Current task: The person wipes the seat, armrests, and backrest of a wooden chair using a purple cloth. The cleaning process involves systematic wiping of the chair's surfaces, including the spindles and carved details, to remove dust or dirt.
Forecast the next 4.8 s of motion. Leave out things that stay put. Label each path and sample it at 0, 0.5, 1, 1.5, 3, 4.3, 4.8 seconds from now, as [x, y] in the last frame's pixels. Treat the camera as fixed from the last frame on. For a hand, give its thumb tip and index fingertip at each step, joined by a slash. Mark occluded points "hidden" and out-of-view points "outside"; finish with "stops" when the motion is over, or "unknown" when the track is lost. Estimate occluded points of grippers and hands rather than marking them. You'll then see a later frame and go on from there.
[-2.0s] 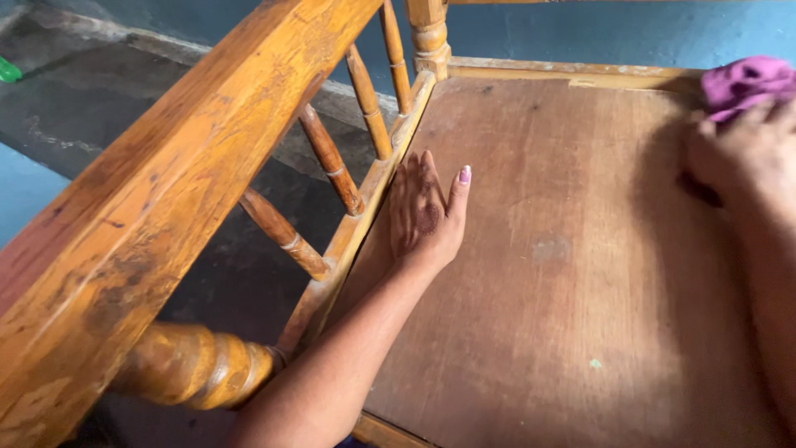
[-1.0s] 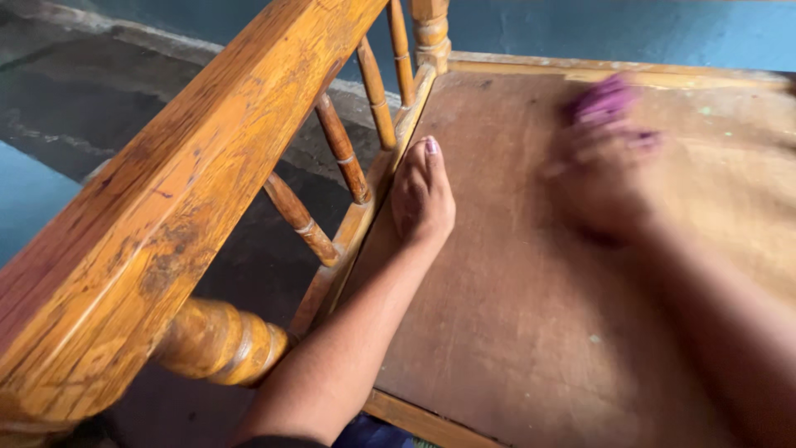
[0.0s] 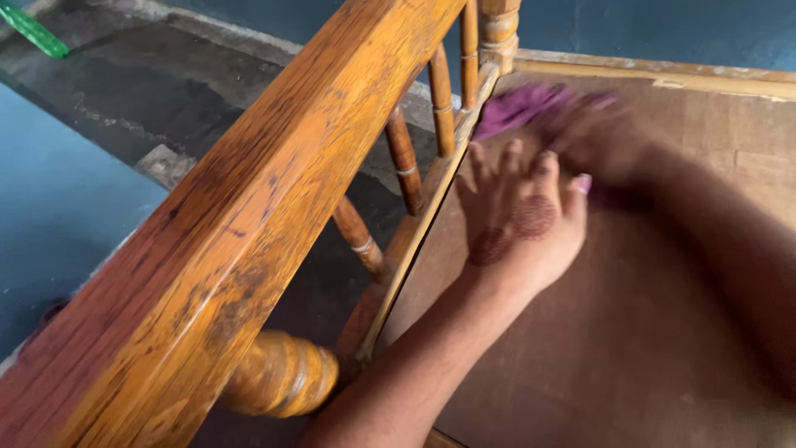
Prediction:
purple cloth: [545, 118] [485, 326] [767, 107] outside outside outside outside
left hand: [580, 184]/[545, 154] [500, 151]/[488, 128] [516, 163]/[458, 122] [501, 170]/[460, 120] [501, 161]/[461, 115] [507, 169]/[462, 119] [515, 177]/[472, 124]
right hand: [559, 125]/[568, 103] [490, 351]/[462, 333] [678, 147]/[703, 133] [780, 125]/outside outside outside outside

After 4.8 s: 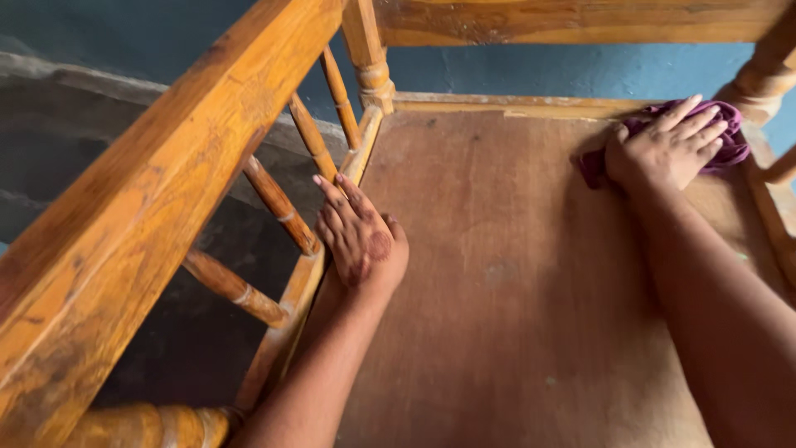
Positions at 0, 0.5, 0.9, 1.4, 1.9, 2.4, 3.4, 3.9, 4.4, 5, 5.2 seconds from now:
purple cloth: [674, 133] [509, 116] [655, 110] [425, 114] [460, 194] [434, 226] [466, 252] [562, 266] [447, 129] [637, 173] [507, 124]
left hand: [390, 218]/[335, 176] [388, 215]/[334, 174] [389, 213]/[334, 174] [391, 213]/[341, 174] [391, 193]/[331, 171] [390, 189]/[329, 170] [467, 246]/[456, 205] [588, 298]/[565, 231] [462, 130]/[432, 100] [642, 185]/[636, 143] [496, 120]/[488, 107]
right hand: [616, 123]/[697, 88] [500, 127]/[499, 87] [619, 109]/[652, 78] [404, 141]/[407, 103] [470, 217]/[464, 179] [448, 325]/[439, 283] [522, 204]/[513, 190] [605, 139]/[604, 127] [677, 98]/[664, 87] outside/[738, 88] outside/[731, 84]

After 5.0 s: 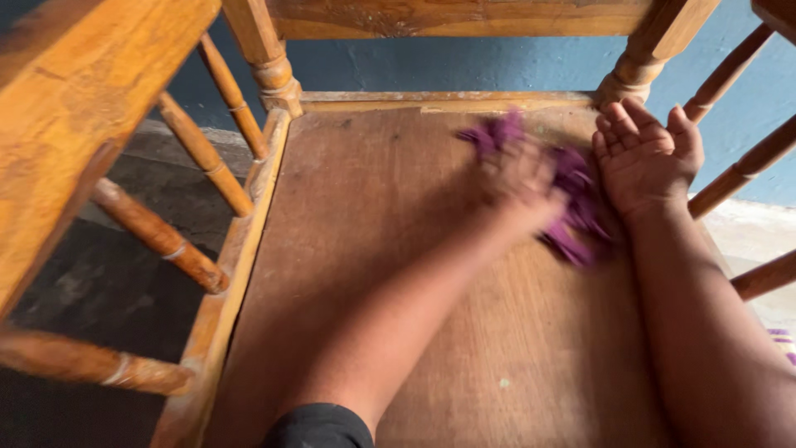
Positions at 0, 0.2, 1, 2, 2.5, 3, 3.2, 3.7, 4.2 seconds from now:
purple cloth: [547, 180] [420, 131] [520, 249] [351, 155] [595, 318] [397, 142] [562, 162] [338, 121] [387, 147]
left hand: [552, 193]/[544, 150] [409, 126]/[400, 112] [525, 243]/[498, 200] [383, 163]/[332, 130] [617, 382]/[601, 313] [477, 160]/[435, 124] [583, 198]/[570, 151] [348, 122]/[316, 102] [423, 151]/[368, 108]
right hand: [682, 113]/[626, 99] [679, 110]/[620, 95] [682, 103]/[614, 88] [541, 170]/[544, 152] [670, 124]/[617, 122] [698, 122]/[630, 114] [701, 127]/[626, 116] [717, 135]/[637, 125] [716, 142]/[639, 132]

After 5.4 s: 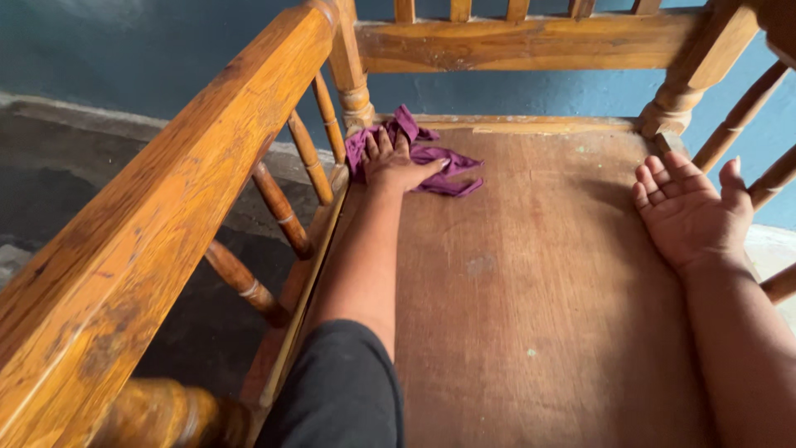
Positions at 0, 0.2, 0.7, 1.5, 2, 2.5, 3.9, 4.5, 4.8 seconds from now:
purple cloth: [413, 153] [410, 164] [385, 221] [383, 217] [350, 325] [418, 190] [457, 221] [448, 243] [435, 253]
left hand: [446, 164]/[396, 126] [441, 173]/[383, 144] [442, 217]/[373, 204] [423, 224]/[351, 193] [417, 324]/[320, 290] [469, 200]/[394, 166] [416, 269]/[429, 228] [424, 268]/[434, 252] [407, 287]/[406, 285]
right hand: [739, 161]/[670, 157] [732, 162]/[667, 156] [714, 170]/[666, 164] [704, 165]/[657, 158] [686, 179]/[657, 171] [676, 176]/[653, 169] [459, 264]/[460, 246] [416, 317]/[445, 261] [415, 303]/[444, 244]

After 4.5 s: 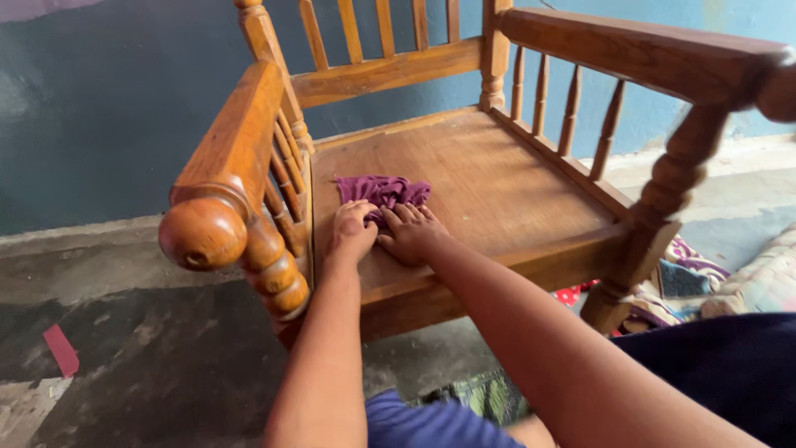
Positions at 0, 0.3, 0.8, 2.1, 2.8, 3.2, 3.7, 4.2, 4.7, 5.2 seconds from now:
purple cloth: [383, 195] [378, 198] [376, 199] [430, 176] [422, 217] [395, 232] [480, 182] [383, 197] [454, 245] [418, 208]
left hand: [373, 223]/[376, 210] [366, 219]/[365, 218] [347, 229]/[347, 230] [358, 223]/[343, 229] [365, 201]/[347, 194] [363, 204]/[344, 196] [325, 212]/[309, 201] [328, 172]/[278, 189] [333, 189]/[283, 191] [349, 193]/[296, 199]
right hand: [377, 239]/[384, 207] [374, 236]/[381, 202] [398, 231]/[385, 207] [430, 231]/[412, 193] [444, 181]/[461, 144] [392, 253]/[370, 231] [479, 183]/[488, 167] [372, 207]/[369, 191] [478, 267]/[467, 231] [414, 226]/[407, 207]

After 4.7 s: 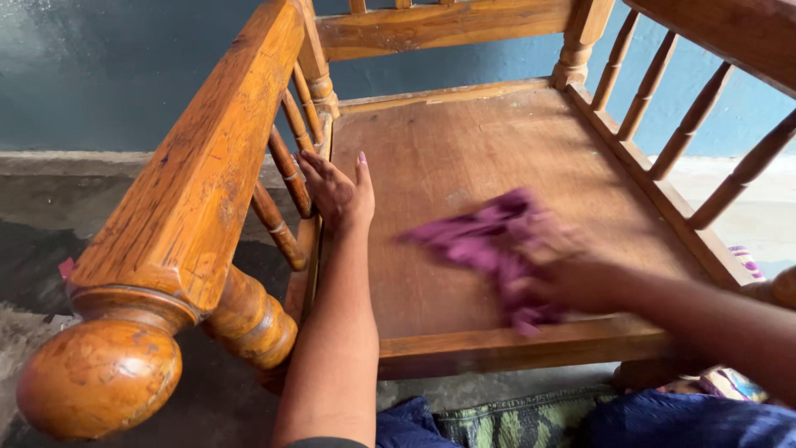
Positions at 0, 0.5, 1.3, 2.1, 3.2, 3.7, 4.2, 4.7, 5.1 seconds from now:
purple cloth: [495, 245] [458, 188] [553, 144] [524, 115] [537, 111] [562, 153] outside outside outside
left hand: [360, 156]/[300, 151] [379, 163]/[315, 162] [441, 177]/[393, 159] [439, 173]/[394, 157] [438, 178]/[401, 158] [445, 158]/[418, 114] outside outside outside
right hand: [521, 284]/[515, 232] [451, 212]/[446, 186] [548, 141]/[585, 127] [525, 117]/[556, 96] [523, 110]/[549, 92] [570, 172]/[579, 164] outside outside outside

